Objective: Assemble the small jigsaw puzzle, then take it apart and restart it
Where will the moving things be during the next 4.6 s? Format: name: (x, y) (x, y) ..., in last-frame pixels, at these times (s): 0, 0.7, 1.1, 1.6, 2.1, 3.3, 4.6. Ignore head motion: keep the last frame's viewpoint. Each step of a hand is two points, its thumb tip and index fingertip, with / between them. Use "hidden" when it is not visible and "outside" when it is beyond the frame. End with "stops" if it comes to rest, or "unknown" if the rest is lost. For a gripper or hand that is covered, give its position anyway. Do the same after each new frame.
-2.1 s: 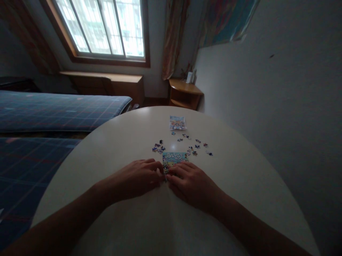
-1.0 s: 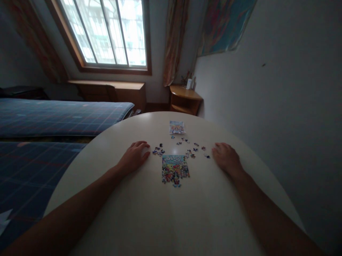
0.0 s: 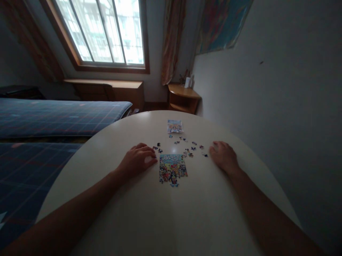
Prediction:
small jigsaw piece: (155, 156) (154, 156) (151, 155) (158, 168) (167, 179) (161, 180) (160, 179)
left hand: (157, 160)/(155, 158) (154, 157)/(155, 158) (150, 156)/(150, 158) (154, 168)/(155, 170) (162, 185)/(163, 185) (158, 178)/(159, 177) (151, 155)/(152, 155)
right hand: (212, 147)/(213, 143) (212, 147)/(213, 143) (212, 147)/(213, 143) (212, 148)/(213, 144) (177, 173)/(174, 170) (166, 187)/(164, 186) (173, 192)/(165, 187)

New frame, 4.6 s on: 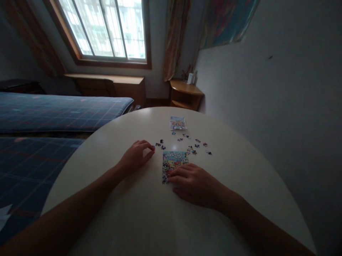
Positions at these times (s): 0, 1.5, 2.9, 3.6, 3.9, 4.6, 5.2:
blue jigsaw piece: (153, 149) (152, 147) (155, 155) (165, 175) (165, 176) (164, 178) (163, 178)
left hand: (153, 151)/(154, 151) (148, 148)/(149, 143) (155, 155)/(158, 151) (165, 173)/(162, 175) (166, 172)/(162, 175) (162, 171)/(167, 162) (161, 170)/(166, 163)
right hand: (176, 189)/(169, 184) (214, 145)/(215, 140) (215, 143)/(216, 138) (165, 181)/(166, 174) (167, 179)/(167, 176) (166, 179)/(165, 179) (165, 179)/(165, 180)

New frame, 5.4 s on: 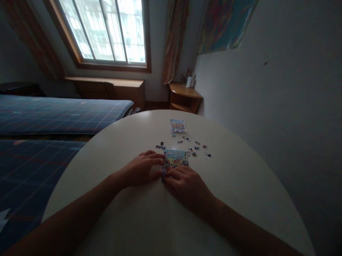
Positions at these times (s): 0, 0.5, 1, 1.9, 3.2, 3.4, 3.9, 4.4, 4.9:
left hand: (162, 173)/(167, 166) (161, 175)/(166, 166) (152, 150)/(155, 145) (152, 151)/(157, 144) (152, 152)/(153, 146) stops
right hand: (166, 181)/(166, 183) (164, 183)/(167, 184) (164, 187)/(164, 180) (215, 146)/(216, 143) stops

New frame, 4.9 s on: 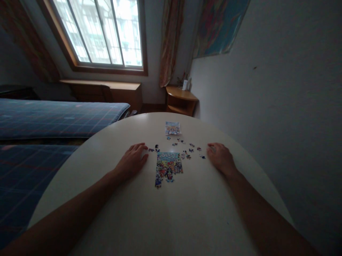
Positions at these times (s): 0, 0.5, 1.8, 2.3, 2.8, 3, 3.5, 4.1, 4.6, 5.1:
small jigsaw piece: (191, 145) (191, 145) (191, 145) (191, 145) (191, 145) (191, 145) (191, 145) (192, 146) (195, 162) (183, 169)
right hand: (209, 148)/(208, 145) (208, 148)/(208, 145) (209, 148)/(208, 146) (209, 148)/(208, 145) (208, 148)/(208, 145) (208, 148)/(208, 145) (209, 149)/(208, 145) (195, 151)/(192, 148) (196, 162)/(195, 162) (186, 171)/(183, 172)

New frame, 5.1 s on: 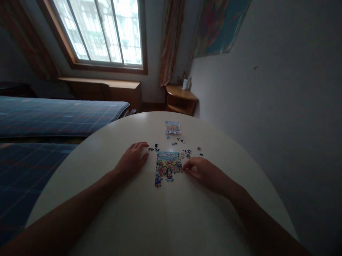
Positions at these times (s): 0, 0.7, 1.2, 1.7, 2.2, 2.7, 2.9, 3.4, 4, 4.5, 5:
small jigsaw piece: (183, 169) (167, 170) (158, 180) (158, 187) (158, 188) stops
left hand: (147, 153)/(149, 147) (167, 174)/(169, 174) (157, 177)/(157, 175) (154, 178)/(162, 171) (156, 183)/(162, 171) (157, 177)/(161, 169) (148, 157)/(151, 149) (145, 155)/(145, 147) stops
right hand: (186, 170)/(183, 172) (167, 171)/(170, 168) (160, 185)/(157, 184) (158, 190)/(157, 187) (159, 189)/(160, 184) (206, 148)/(205, 144) stops

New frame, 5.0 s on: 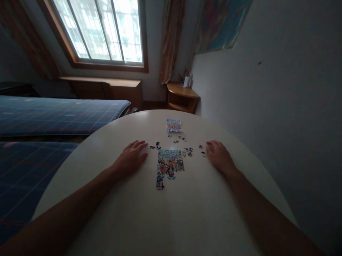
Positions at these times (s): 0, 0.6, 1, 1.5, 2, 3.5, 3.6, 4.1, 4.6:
dark jigsaw piece: (159, 147) (157, 147) (152, 152) (152, 154) (151, 158) (168, 174) (168, 174) (167, 176) (165, 177)
left hand: (146, 154)/(147, 145) (151, 157)/(158, 148) (151, 154)/(154, 147) (151, 156)/(155, 151) (151, 162)/(152, 159) (166, 172)/(168, 172) (167, 173)/(169, 174) (164, 169)/(167, 171) (162, 171)/(166, 169)
right hand: (207, 147)/(205, 143) (207, 146)/(205, 143) (207, 147)/(205, 143) (207, 147)/(205, 143) (207, 147)/(205, 143) (174, 179)/(171, 176) (174, 181)/(170, 177) (173, 181)/(170, 177) (167, 180)/(166, 176)

